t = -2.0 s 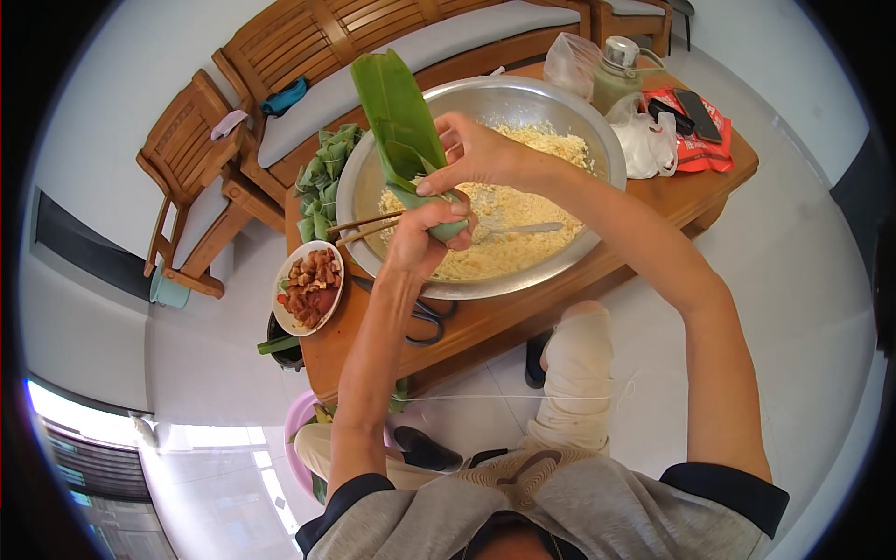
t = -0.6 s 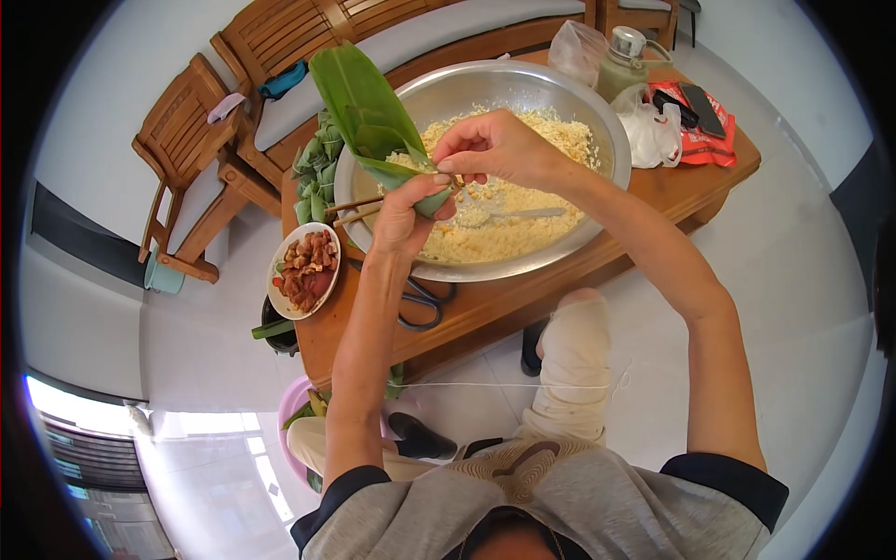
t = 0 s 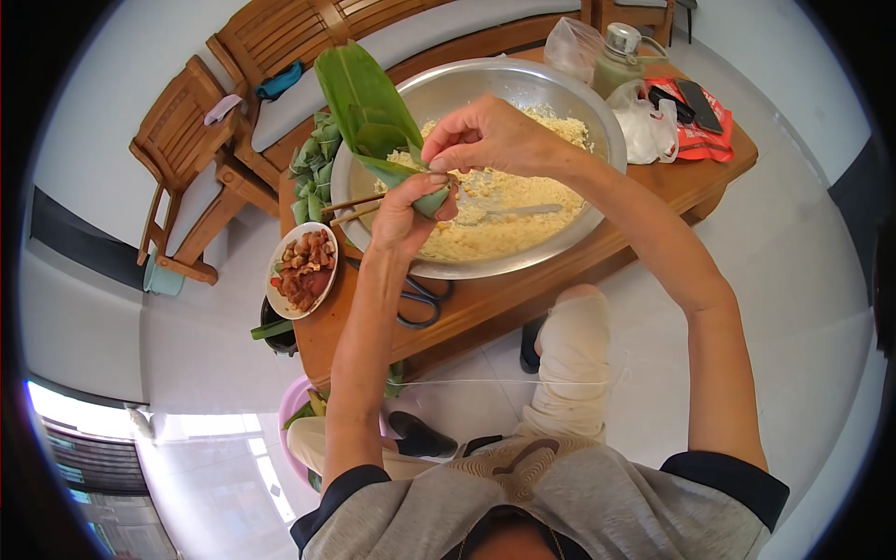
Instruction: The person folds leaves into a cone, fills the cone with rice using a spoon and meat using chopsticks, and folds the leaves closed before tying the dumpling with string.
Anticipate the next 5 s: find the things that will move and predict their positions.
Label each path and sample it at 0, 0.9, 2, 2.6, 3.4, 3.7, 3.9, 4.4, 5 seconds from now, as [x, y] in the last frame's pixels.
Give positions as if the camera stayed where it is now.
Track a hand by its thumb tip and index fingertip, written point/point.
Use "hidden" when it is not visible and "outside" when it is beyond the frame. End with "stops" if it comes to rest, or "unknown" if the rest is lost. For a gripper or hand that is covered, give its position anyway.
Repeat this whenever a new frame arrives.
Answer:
leaf-wrapped rice dumpling: [400, 164] [425, 173] [418, 168] [420, 175] [420, 184] [425, 188] [438, 199] [424, 206] [447, 209]
left hand: [436, 176]/[441, 172] [456, 200]/[462, 185] [454, 203]/[460, 186] [446, 197]/[450, 185] [415, 166]/[436, 166] [378, 186]/[433, 153] [403, 178]/[439, 156] [412, 206]/[414, 147] [433, 181]/[454, 189]
right hand: [436, 163]/[433, 163] [421, 165]/[421, 165] [398, 186]/[382, 162] [403, 182]/[389, 172] [424, 200]/[394, 178] [436, 191]/[407, 175] [430, 205]/[394, 187] [464, 216]/[440, 184] [496, 182]/[454, 165]

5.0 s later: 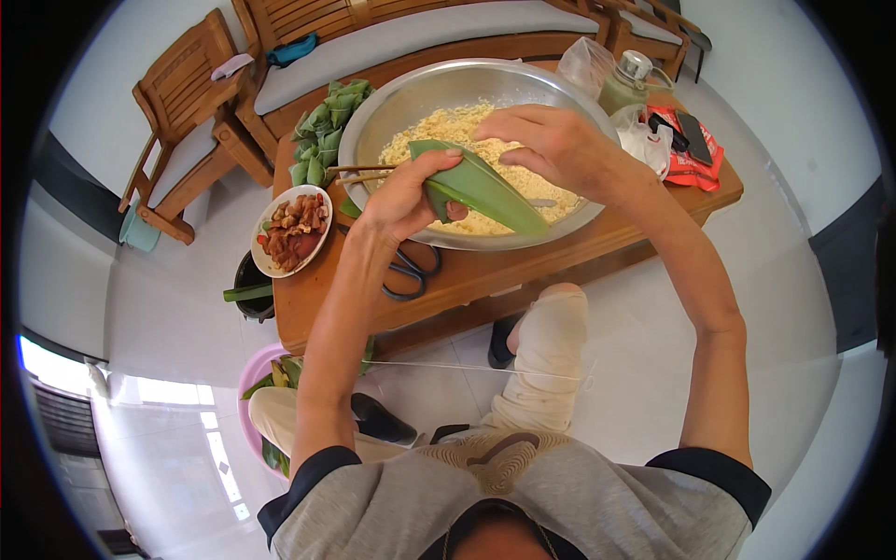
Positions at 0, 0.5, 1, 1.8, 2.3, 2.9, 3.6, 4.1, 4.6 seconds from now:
leaf-wrapped rice dumpling: [462, 179] [450, 195] [432, 183] [429, 161] [420, 161] [303, 362] [333, 381] [353, 373] [361, 373]
white string: [490, 368] [490, 368] [490, 368] [490, 368] [490, 368] [485, 361] [418, 357] [434, 368] [437, 375]
left hand: [455, 151]/[471, 162] [457, 150]/[475, 161] [451, 155]/[465, 168] [456, 161]/[474, 158] [451, 165]/[448, 160] [322, 378]/[322, 361] [322, 365]/[331, 364] [357, 361]/[360, 360] [352, 355]/[363, 355]
right hand: [512, 161]/[480, 138] [479, 190]/[463, 185] [464, 203]/[458, 191] [447, 191]/[449, 132] [453, 155]/[446, 130] [340, 348]/[342, 334] [370, 386]/[368, 384] [372, 391]/[372, 391] [391, 406]/[391, 402]

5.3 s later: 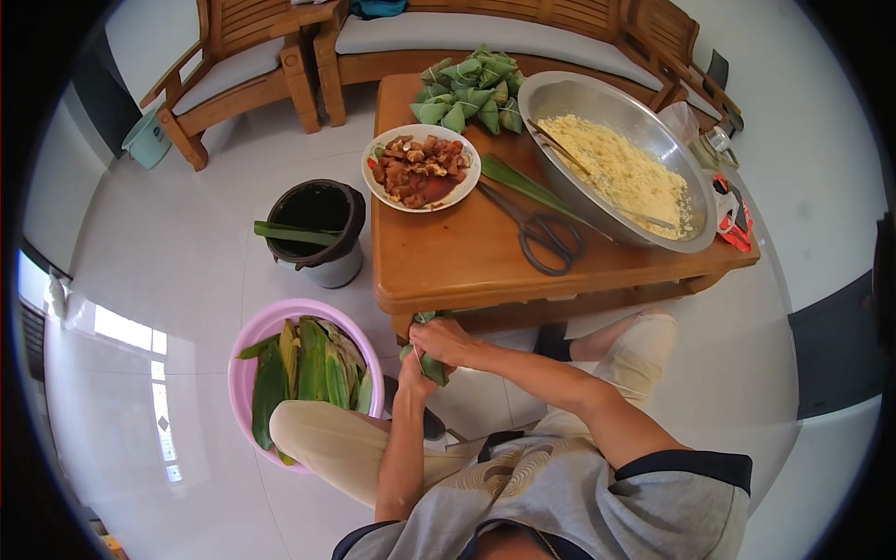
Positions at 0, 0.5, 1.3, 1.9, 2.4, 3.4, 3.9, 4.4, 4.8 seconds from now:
leaf-wrapped rice dumpling: [430, 365] [429, 363] [415, 375] [421, 372] [415, 347] [403, 364] stops
white string: [445, 361] [440, 350] [464, 368] [525, 358] [517, 363] [428, 342] [413, 348] [411, 344] [430, 344]
left hand: [419, 335]/[436, 334] [414, 339]/[434, 344] [403, 347]/[424, 345] [425, 348]/[434, 352] [434, 351]/[419, 350] [421, 356]/[410, 347] [411, 358]/[407, 342] [405, 353]/[409, 345] [405, 349]/[411, 343]
right hand: [415, 345]/[419, 345] [443, 351]/[446, 351] [420, 353]/[417, 355] [423, 353]/[418, 358] [423, 352]/[413, 348] [417, 342]/[412, 332] [419, 348]/[413, 334] [421, 352]/[410, 343] [431, 344]/[430, 341]

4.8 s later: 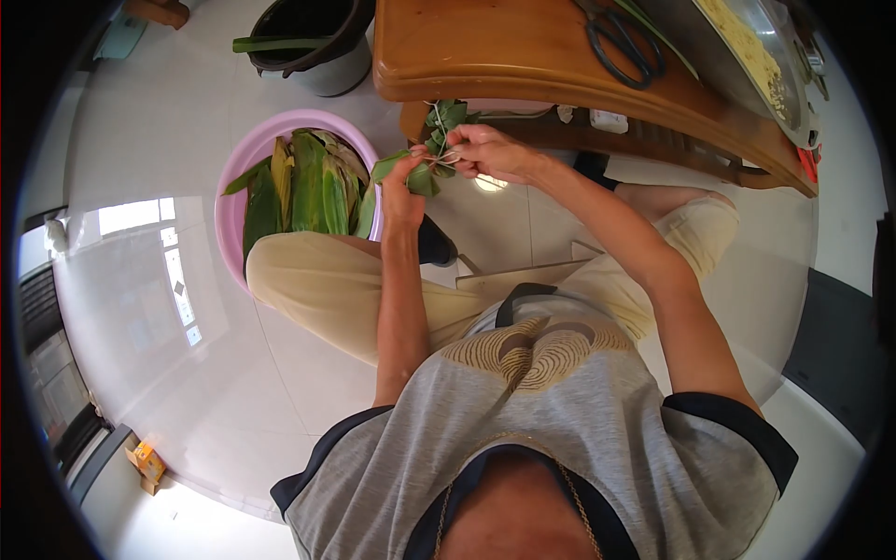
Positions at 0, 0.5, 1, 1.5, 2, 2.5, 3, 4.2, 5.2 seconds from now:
leaf-wrapped rice dumpling: [412, 174] [419, 167] [434, 162] [434, 168] [458, 158] [468, 170] [481, 167] [465, 191] [429, 192]
white string: [448, 157] [539, 138] [625, 221] [460, 188] [502, 173] [493, 183] [499, 208] [497, 222] [538, 198]
bunch of tied dumplings: [448, 119] [448, 119] [448, 119] [448, 119] [448, 119] [448, 119] [462, 121] [464, 135] [446, 140]
left hand: [415, 155]/[424, 148] [428, 151]/[428, 146] [446, 145]/[443, 143] [436, 147]/[440, 143] [470, 143]/[461, 143] [475, 143]/[478, 148] [475, 141]/[488, 147] [452, 164]/[478, 171] [438, 174]/[440, 180]
right hand: [450, 149]/[448, 145] [607, 144]/[605, 125] [787, 341]/[799, 317] [459, 225]/[458, 221] [503, 180]/[500, 175] [493, 192]/[499, 197] [495, 217]/[499, 223] [498, 232]/[503, 230] [562, 200]/[550, 215]

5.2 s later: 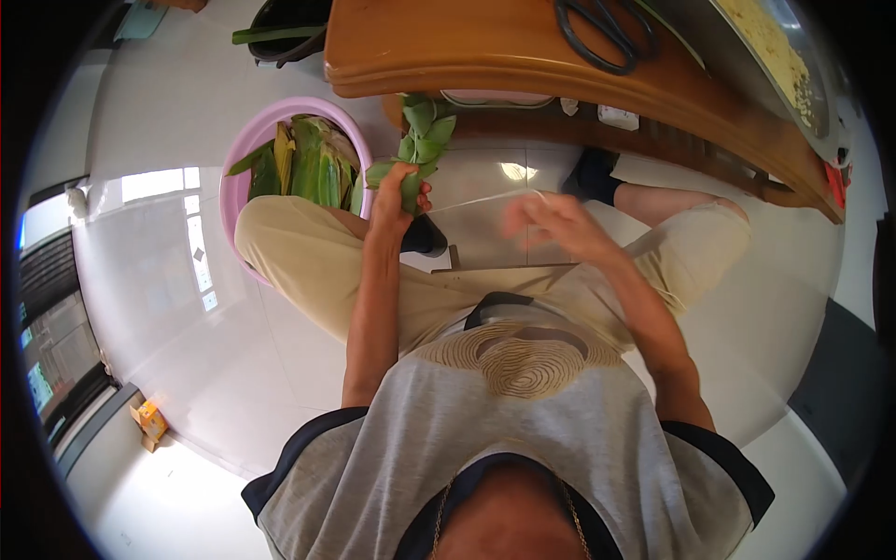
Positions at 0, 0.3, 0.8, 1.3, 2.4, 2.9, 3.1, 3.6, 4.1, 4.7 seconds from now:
leaf-wrapped rice dumpling: [403, 183] [380, 158] [378, 172] [386, 171] [402, 171] [385, 165] [389, 174] stops
white string: [504, 196] [568, 224] [410, 188] [334, 164] [335, 149] [408, 164] [409, 163] [418, 157] [482, 178] [448, 174]
bunch of tied dumplings: [426, 130] [416, 124] [417, 104] [397, 148] [397, 144] [416, 126] [423, 119] [426, 121] stops
left hand: [412, 165]/[416, 171] [402, 161]/[384, 165] [400, 173]/[397, 166] [404, 177]/[377, 167] [413, 179]/[387, 158] [410, 166]/[396, 154] [399, 155]/[411, 160] [395, 158]/[411, 160] [387, 158]/[409, 163] [396, 158]/[406, 165]
right hand: [529, 200]/[517, 215] [590, 221]/[593, 222] [359, 141]/[359, 140] [295, 157]/[290, 165] [281, 148]/[279, 153] [301, 139]/[291, 124] [420, 169]/[417, 160] [419, 173]/[419, 166] [416, 170]/[405, 172] [472, 174]/[475, 186]

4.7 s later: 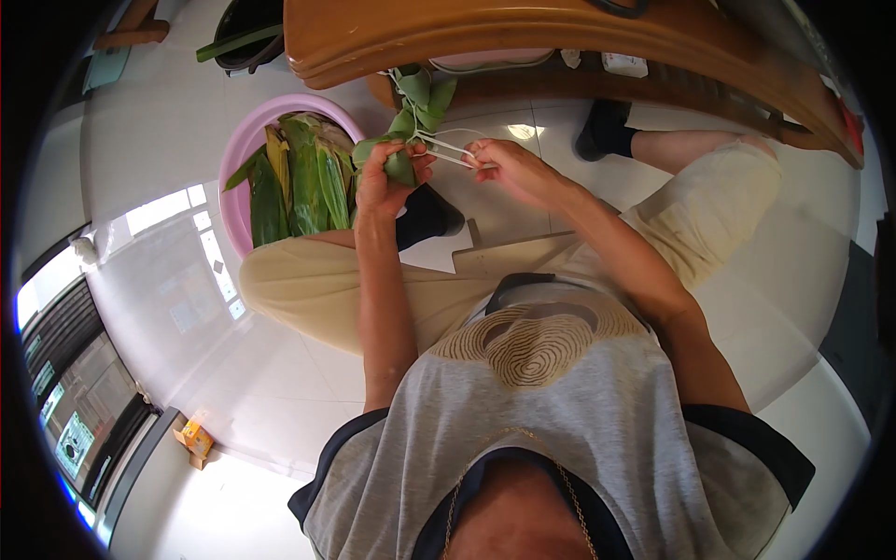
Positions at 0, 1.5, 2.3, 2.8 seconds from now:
leaf-wrapped rice dumpling: [393, 162] [405, 143] [406, 138] [423, 131]
white string: [451, 151] [632, 171] [418, 154] [455, 155]
left hand: [392, 143]/[404, 148] [405, 119]/[416, 122] [409, 118]/[420, 123] [424, 108]/[431, 110]
right hand: [477, 147]/[483, 160] [823, 291]/[826, 280] [425, 192]/[429, 190] [458, 170]/[459, 190]

